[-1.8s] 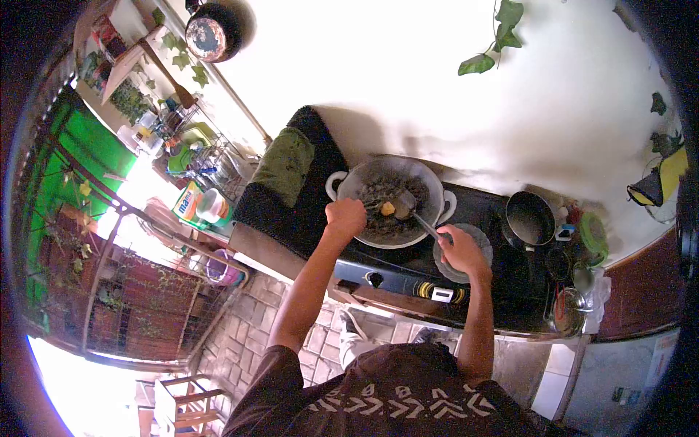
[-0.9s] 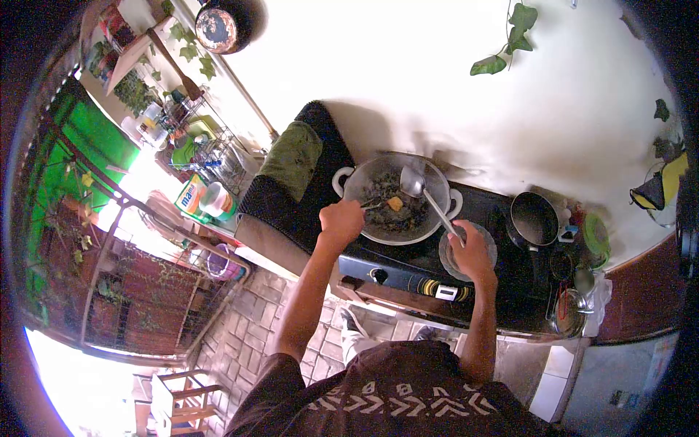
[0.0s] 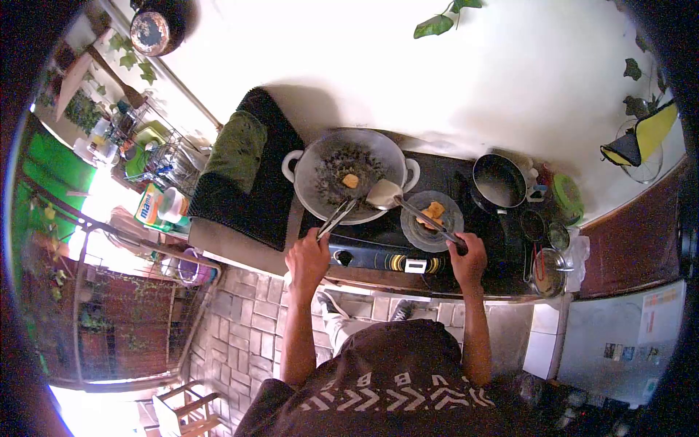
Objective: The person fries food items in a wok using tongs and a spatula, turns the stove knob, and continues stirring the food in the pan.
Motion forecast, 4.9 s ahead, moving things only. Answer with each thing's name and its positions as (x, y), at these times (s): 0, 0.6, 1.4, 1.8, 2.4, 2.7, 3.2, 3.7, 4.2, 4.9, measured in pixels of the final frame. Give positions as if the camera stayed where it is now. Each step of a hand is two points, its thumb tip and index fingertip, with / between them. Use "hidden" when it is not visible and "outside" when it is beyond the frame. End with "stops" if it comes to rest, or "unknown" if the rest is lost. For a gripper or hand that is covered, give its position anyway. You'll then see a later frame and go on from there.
metal tongs: (335, 217) (340, 217) (336, 220) (332, 224) (317, 222) (304, 208) (297, 210) (293, 213) (289, 210) (299, 201)
metal spatula: (416, 213) (415, 207) (417, 213) (420, 208) (382, 210) (348, 202) (316, 195) (312, 189) (324, 195) (326, 193)
orange fried food piece: (349, 180) (349, 180) (349, 180) (349, 180) (349, 180) (349, 180) (349, 180) (349, 180) (349, 180) (336, 165)
left hand: (325, 234)/(317, 234) (331, 233)/(322, 237) (330, 233)/(320, 236) (327, 237)/(318, 240) (313, 233)/(305, 237) (298, 218)/(291, 222) (290, 222)/(286, 220) (289, 221)/(285, 222) (282, 223)/(279, 223) (292, 211)/(287, 213)
right hand: (452, 242)/(459, 235) (452, 234)/(459, 225) (452, 243)/(459, 232) (452, 223)/(460, 213) (394, 214)/(404, 209) (359, 210)/(367, 205) (331, 188)/(339, 192) (326, 176)/(335, 181) (337, 193)/(343, 193) (334, 195)/(339, 192)

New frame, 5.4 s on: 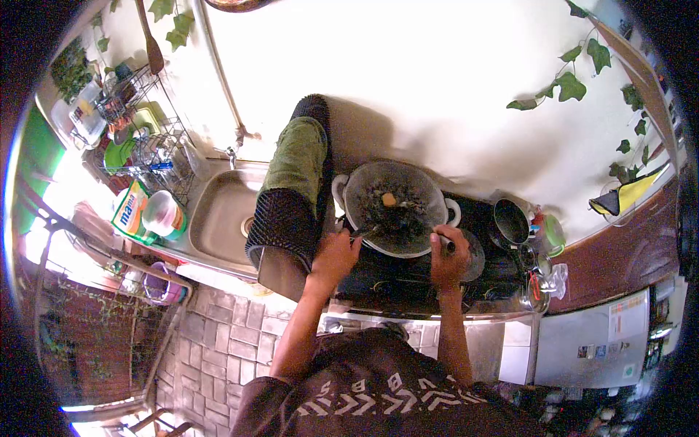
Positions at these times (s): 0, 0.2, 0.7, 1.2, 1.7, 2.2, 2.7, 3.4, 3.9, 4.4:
metal tongs: (363, 234) (359, 232) (365, 238) (365, 241) (363, 242) (368, 241) (368, 246) (366, 249) (366, 247) (374, 245)
metal spatula: (427, 224) (427, 235) (423, 220) (429, 223) (419, 224) (419, 227) (413, 226) (430, 252) (432, 254) (445, 244)
orange fried food piece: (389, 200) (388, 199) (389, 206) (399, 223) (404, 221) (406, 220) (409, 203) (391, 198) stops
left hand: (361, 239)/(347, 243) (358, 240)/(342, 245) (362, 246)/(346, 248) (360, 249)/(345, 251) (358, 249)/(344, 253) (363, 250)/(347, 252) (365, 254)/(349, 256) (360, 257)/(346, 261) (361, 256)/(346, 261) (371, 255)/(355, 262)
right hand: (437, 234)/(440, 231) (435, 241)/(437, 240) (431, 224)/(434, 223) (436, 231)/(440, 229) (424, 230)/(429, 228) (427, 234)/(431, 233) (420, 240)/(426, 236) (441, 262)/(445, 258) (443, 268)/(446, 265) (458, 259)/(460, 256)

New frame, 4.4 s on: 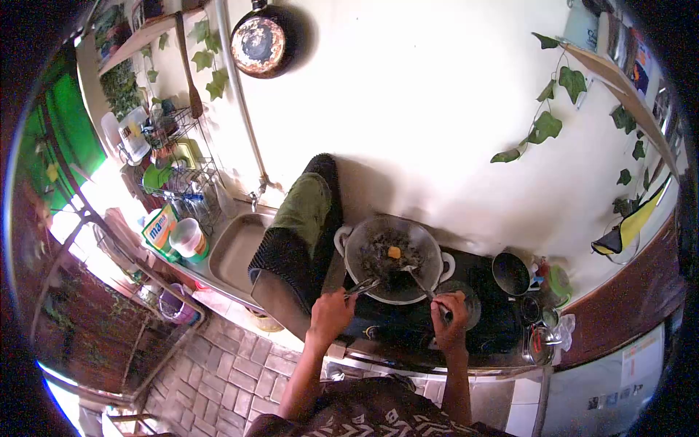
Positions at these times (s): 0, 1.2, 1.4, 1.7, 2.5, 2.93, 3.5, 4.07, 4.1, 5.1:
metal tongs: (362, 287) (382, 297) (368, 290) (370, 291) (360, 281) (362, 284) (364, 288) (375, 290) (375, 291) (387, 294)
metal spatula: (423, 288) (434, 269) (426, 282) (427, 272) (404, 278) (398, 283) (402, 287) (421, 290) (422, 291) (438, 281)
left hand: (357, 295)/(344, 300) (375, 306)/(362, 306) (361, 303)/(346, 306) (362, 302)/(348, 304) (353, 293)/(344, 295) (350, 292)/(341, 295) (355, 295)/(343, 299) (365, 297)/(352, 300) (366, 298)/(353, 302) (379, 298)/(365, 300)
right hand: (435, 303)/(438, 300) (438, 295)/(442, 290) (431, 302)/(434, 296) (435, 292)/(438, 288) (409, 295)/(414, 293) (403, 295)/(408, 294) (408, 300)/(417, 300) (426, 304)/(435, 302) (426, 305)/(435, 303) (438, 297)/(444, 293)

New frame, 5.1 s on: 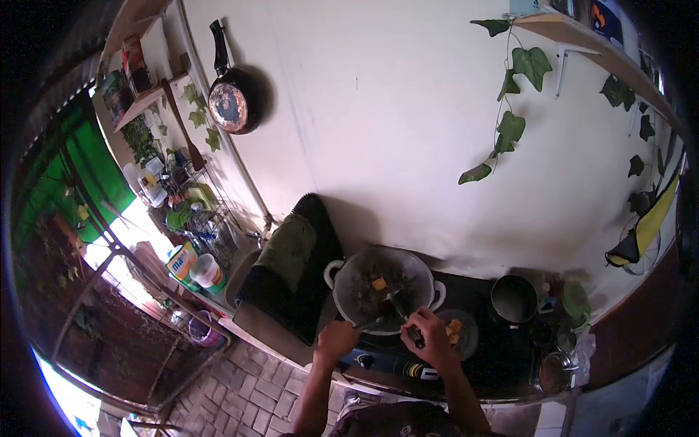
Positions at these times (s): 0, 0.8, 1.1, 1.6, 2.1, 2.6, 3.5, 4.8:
metal tongs: (368, 324) (351, 311) (344, 314) (338, 307) (346, 311) (340, 312) (338, 307) (338, 304)
metal spatula: (403, 315) (403, 316) (402, 306) (392, 321) (395, 322) (407, 310) (404, 314) (404, 294)
orange fried food piece: (379, 284) (373, 285) (370, 284) (364, 285) (364, 285) (364, 285) (367, 284) (373, 289)
left hand: (358, 328)/(347, 330) (345, 317)/(333, 315) (338, 320)/(327, 319) (333, 313)/(323, 314) (339, 316)/(328, 315) (334, 318)/(323, 318) (329, 310)/(318, 312) (328, 309)/(317, 310)
right hand: (403, 331)/(410, 327) (413, 325)/(420, 327) (413, 316)/(419, 320) (395, 343)/(396, 332) (402, 351)/(403, 343) (421, 332)/(425, 322) (420, 326)/(423, 325) (418, 309)/(423, 305)

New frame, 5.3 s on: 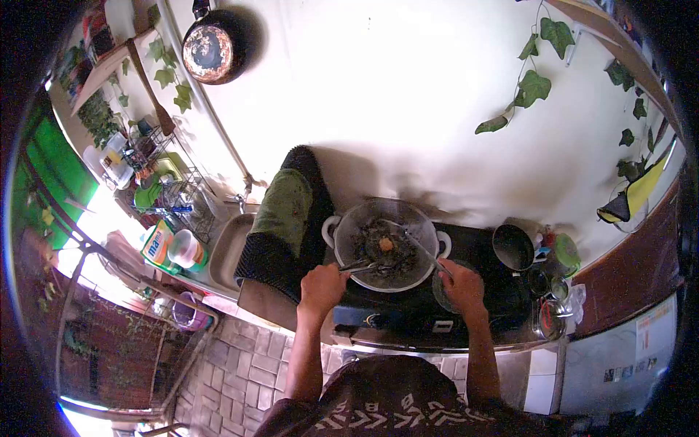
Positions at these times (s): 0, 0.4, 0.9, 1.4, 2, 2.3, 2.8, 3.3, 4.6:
metal spatula: (424, 250) (414, 256) (411, 256) (412, 256) (411, 255) (412, 254) (416, 259) (414, 259) (419, 264)
right hand: (442, 274)/(443, 264) (434, 278)/(433, 268) (433, 277)/(431, 267) (431, 278)/(430, 267) (431, 278)/(430, 267) (436, 280)/(434, 268) (437, 283)/(436, 272) (435, 284)/(435, 273) (439, 293)/(440, 280)

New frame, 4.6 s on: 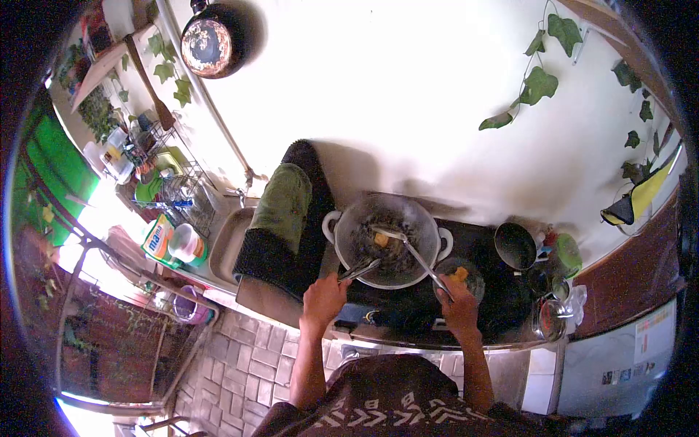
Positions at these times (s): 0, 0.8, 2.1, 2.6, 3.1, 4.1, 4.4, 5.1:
metal tongs: (358, 271) (362, 276) (382, 283) (388, 280) (376, 273) (358, 266) (355, 258) (352, 254)
metal spatula: (419, 261) (441, 286) (446, 290) (452, 288) (441, 283) (420, 277) (416, 271) (416, 268)
left hand: (348, 281)/(334, 286) (352, 289)/(340, 295) (376, 298)/(361, 306) (381, 295)/(365, 302) (368, 291)/(353, 299) (348, 278)/(336, 284) (344, 270)/(332, 275) (342, 266)/(331, 271)
right hand: (439, 292)/(440, 278) (470, 316)/(475, 307) (469, 315)/(471, 303) (473, 317)/(476, 305) (464, 317)/(467, 305) (441, 311)/(446, 299) (435, 306)/(439, 295) (432, 301)/(437, 290)

